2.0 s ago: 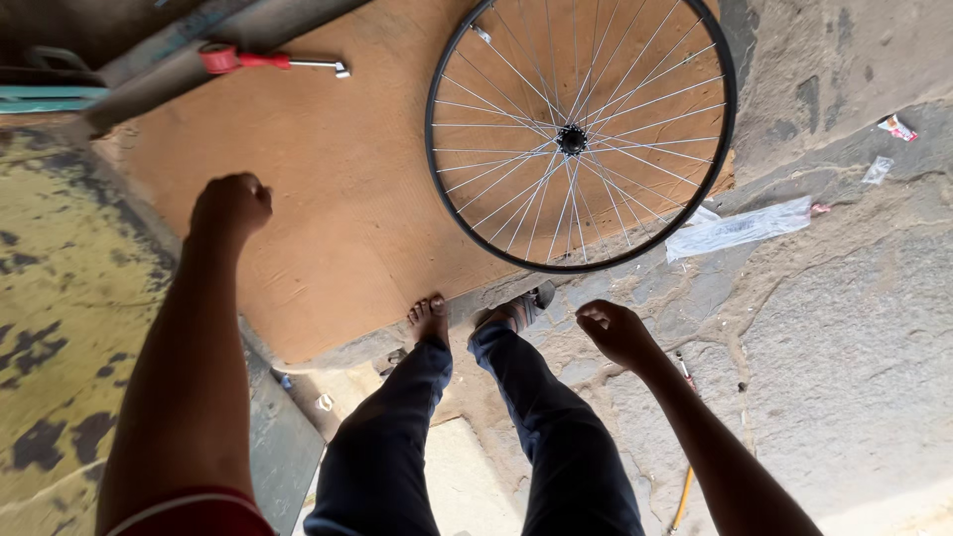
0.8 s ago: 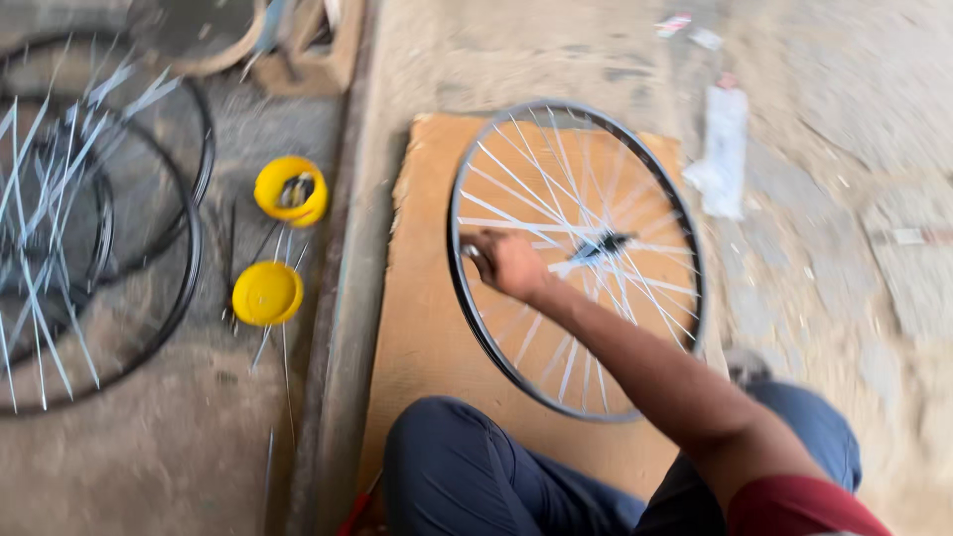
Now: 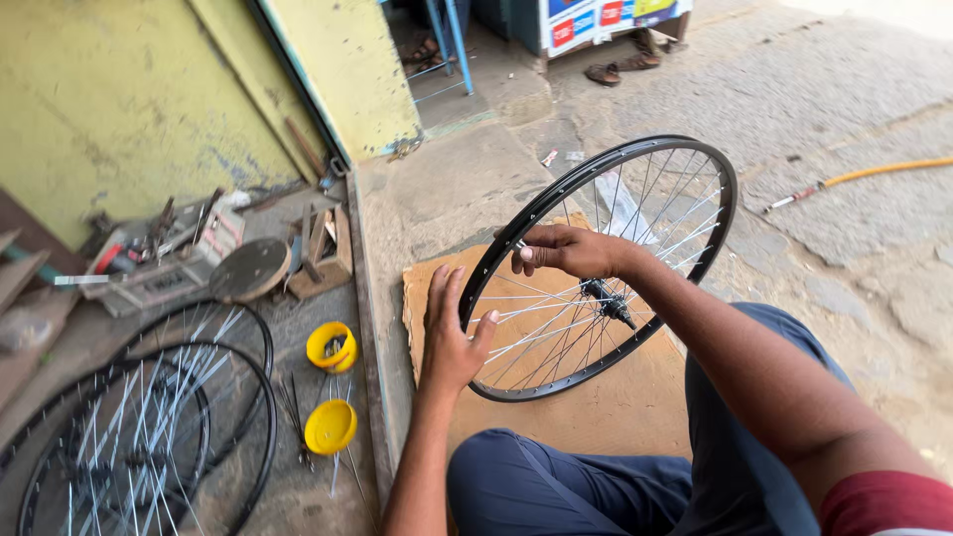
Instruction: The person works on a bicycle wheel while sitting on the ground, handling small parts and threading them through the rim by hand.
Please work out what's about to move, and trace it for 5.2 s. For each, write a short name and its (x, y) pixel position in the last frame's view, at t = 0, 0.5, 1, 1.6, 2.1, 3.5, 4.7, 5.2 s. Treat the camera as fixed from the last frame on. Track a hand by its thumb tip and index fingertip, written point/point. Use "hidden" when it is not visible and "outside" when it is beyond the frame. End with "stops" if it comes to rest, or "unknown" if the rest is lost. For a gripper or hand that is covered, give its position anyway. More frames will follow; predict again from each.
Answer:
black-rimmed spoked bicycle wheel: (602, 283) (581, 266) (623, 240) (615, 299) (618, 293) (611, 292) stops
round metal spoke wrench: (521, 249) hidden hidden (579, 289) (553, 289) (544, 321) (550, 301) (555, 288)
left hand: (489, 317)/(457, 275) (521, 313)/(514, 263) (572, 309)/(582, 253) (549, 293)/(545, 260) (557, 293)/(543, 271) (556, 310)/(541, 287) (535, 322)/(520, 298) (530, 320)/(517, 297)
right hand: (519, 259)/(511, 262) (547, 269)/(531, 246) (584, 258)/(582, 230) (569, 307)/(575, 263) (569, 281)/(545, 295) (546, 330)/(541, 306) (543, 327)/(536, 284) (560, 294)/(550, 277)

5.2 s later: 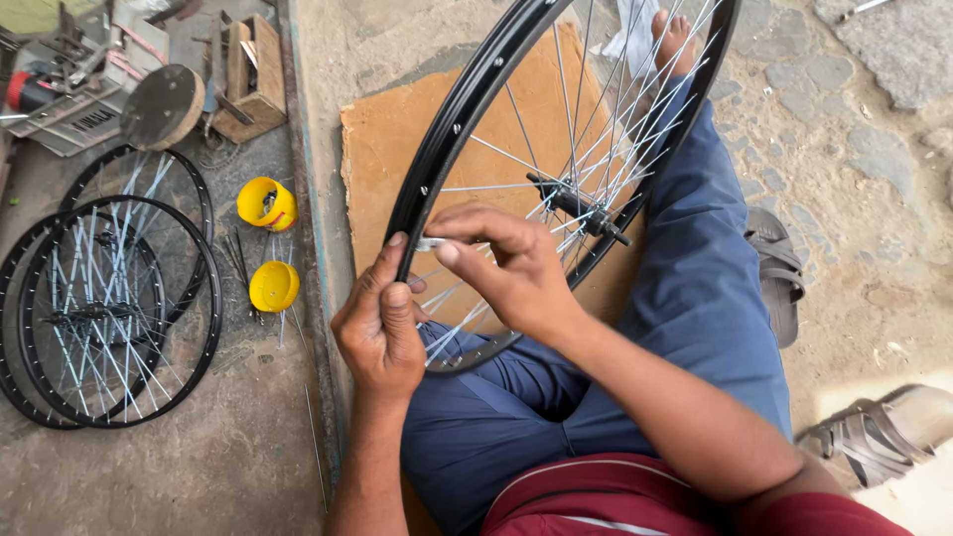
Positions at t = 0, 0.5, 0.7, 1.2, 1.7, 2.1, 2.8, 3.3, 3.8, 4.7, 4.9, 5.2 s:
black-rimmed spoked bicycle wheel: (573, 201) (584, 201) (575, 211) (571, 199) (565, 183) (568, 182) (575, 192) (576, 194) (576, 198) (561, 200) (569, 197) (578, 186)
round metal spoke wrench: (430, 244) (438, 253) (422, 258) (454, 226) (427, 216) (432, 220) (414, 229) (434, 249) (440, 257) (463, 245) (435, 250) (443, 248)
left hand: (399, 282)/(396, 237) (404, 286)/(401, 238) (392, 286)/(388, 243) (421, 299)/(392, 259) (407, 268)/(391, 207) (409, 267)/(396, 201) (396, 276)/(384, 220) (402, 288)/(398, 231) (416, 296)/(400, 262) (425, 297)/(414, 246) (420, 298)/(404, 244) (426, 294)/(405, 242)
right hand: (436, 255)/(426, 226) (419, 261)/(431, 222) (422, 267)/(412, 234) (457, 249)/(447, 227) (436, 234)/(427, 206) (424, 221)/(419, 166) (427, 253)/(422, 224) (423, 282)/(419, 227) (444, 256)/(453, 239) (466, 259)/(469, 232) (448, 230)/(435, 224) (441, 258)/(438, 216)

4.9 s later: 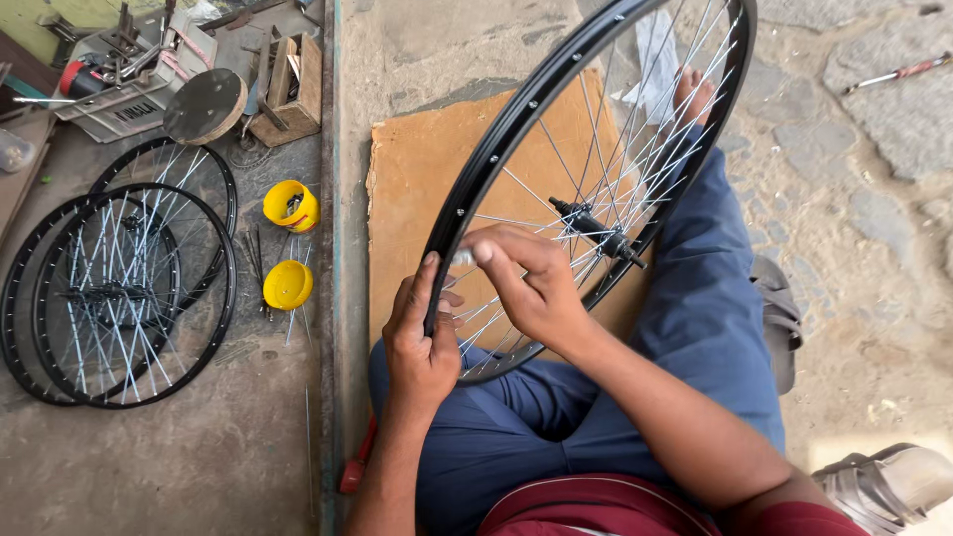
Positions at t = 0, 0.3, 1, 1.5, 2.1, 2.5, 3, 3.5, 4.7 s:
black-rimmed spoked bicycle wheel: (593, 220) (599, 213) (591, 221) (595, 230) (595, 208) (604, 223) (607, 209) (639, 208) (630, 221)
round metal spoke wrench: (463, 259) (465, 261) (455, 245) (410, 242) (429, 237) (450, 241) (476, 242) (565, 269) (539, 284)
left hand: (440, 305)/(435, 250) (447, 302)/(436, 248) (437, 286)/(420, 248) (399, 285)/(364, 246) (407, 290)/(390, 234) (430, 300)/(423, 240) (448, 287)/(443, 239) (544, 314)/(535, 260) (519, 337)/(513, 285)
right hand: (477, 241)/(465, 234) (462, 270)/(464, 230) (459, 255)/(456, 209) (406, 258)/(414, 217) (432, 259)/(429, 213) (459, 235)/(455, 263) (470, 279)/(452, 252) (569, 282)/(549, 276) (534, 327)/(530, 312)

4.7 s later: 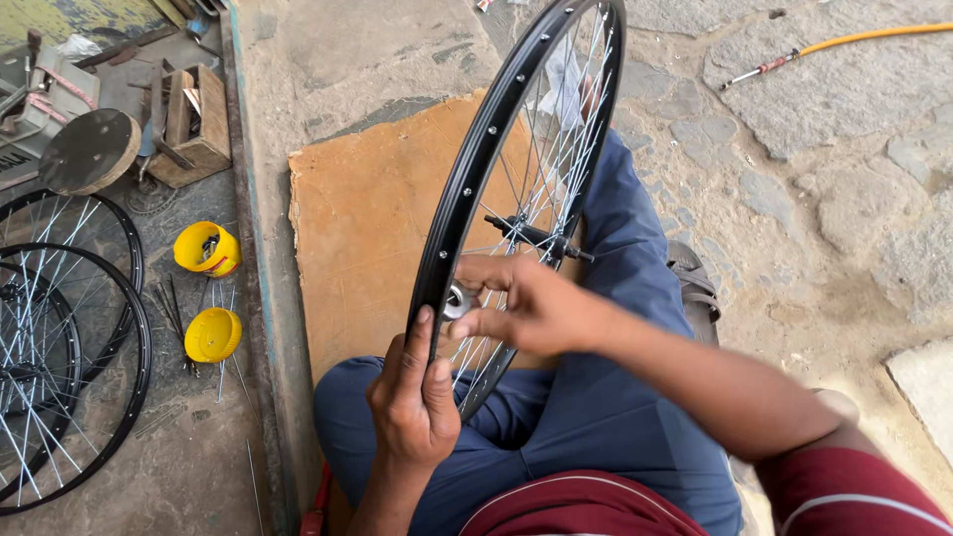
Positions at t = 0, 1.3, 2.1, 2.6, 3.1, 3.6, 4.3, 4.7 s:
black-rimmed spoked bicycle wheel: (532, 231) (540, 238) (560, 224) (568, 216) (531, 233) (533, 235) (522, 237) (530, 237)
round metal spoke wrench: (456, 302) (480, 311) (511, 295) (531, 283) (489, 285) (456, 287) (438, 273) (441, 280)
left hand: (442, 358)/(429, 307) (461, 365)/(449, 314) (501, 359)/(495, 305) (479, 343)/(486, 276) (449, 328)/(437, 273) (439, 328)/(425, 279) (418, 316)/(405, 262) (423, 323)/(414, 272)
right hand: (457, 346)/(452, 332) (470, 367)/(460, 362) (502, 325)/(489, 287) (526, 293)/(552, 241) (459, 286)/(437, 258) (440, 292)/(423, 262) (443, 275)/(438, 260) (427, 321)/(417, 290)

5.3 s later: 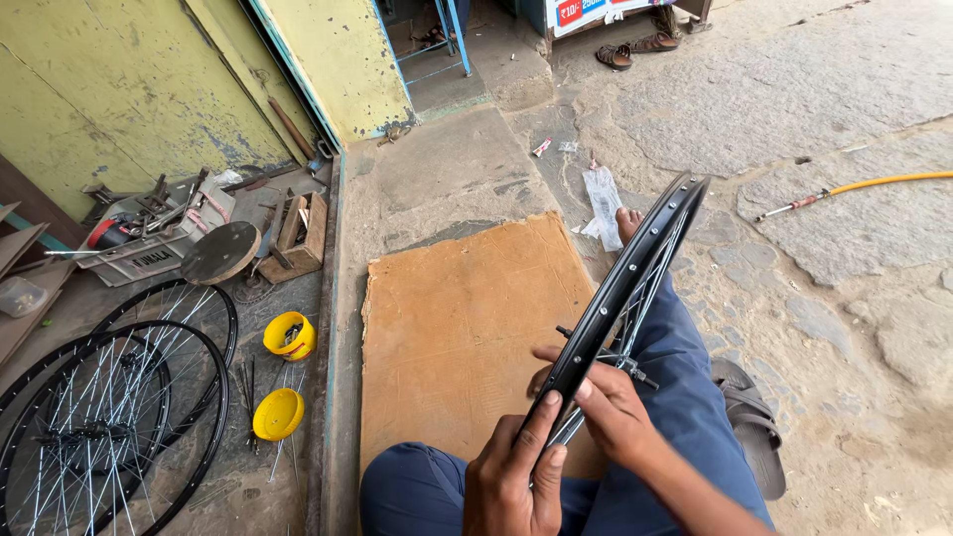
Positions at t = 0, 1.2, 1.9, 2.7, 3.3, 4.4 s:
black-rimmed spoked bicycle wheel: (614, 339) (585, 338) (590, 340) (595, 344) (583, 336) (586, 336)
left hand: (557, 441)/(551, 387) (553, 397)/(531, 325) (548, 419)/(543, 371) (562, 425)/(558, 377) (548, 411)/(541, 364) (535, 410)/(523, 367)
right hand: (592, 383)/(557, 346) (563, 402)/(535, 391) (580, 375)/(546, 347) (545, 391)/(523, 346) (547, 360)/(561, 356) (522, 384)/(518, 355)

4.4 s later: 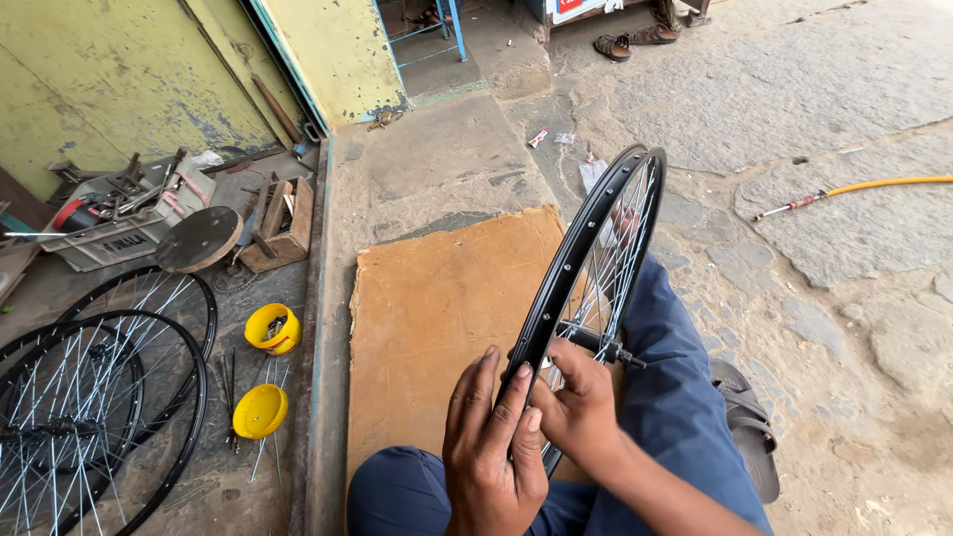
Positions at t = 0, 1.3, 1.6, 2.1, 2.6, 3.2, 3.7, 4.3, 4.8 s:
black-rimmed spoked bicycle wheel: (587, 331) (577, 329) (577, 330) (581, 332) (586, 333) (595, 340) (606, 342) (613, 378) (613, 370)
round metal spoke wrench: hidden (543, 365) (528, 361) (513, 373) (530, 383) (536, 386) (550, 394) hidden hidden
left hand: (532, 407)/(520, 363) (474, 413)/(485, 350) (476, 414)/(488, 353) (481, 419)/(492, 354) (492, 426)/(504, 362) (495, 425)/(510, 359) (501, 438)/(524, 379) (435, 288)/(459, 185) (229, 285)/(384, 267)
right hand: (517, 379)/(514, 349) (554, 353)/(544, 329) (531, 360)/(519, 344) (518, 385)/(505, 367) (508, 399)/(507, 357) (531, 417)/(525, 366) (544, 413)/(529, 370) (537, 494)/(517, 467) (546, 494)/(519, 466)

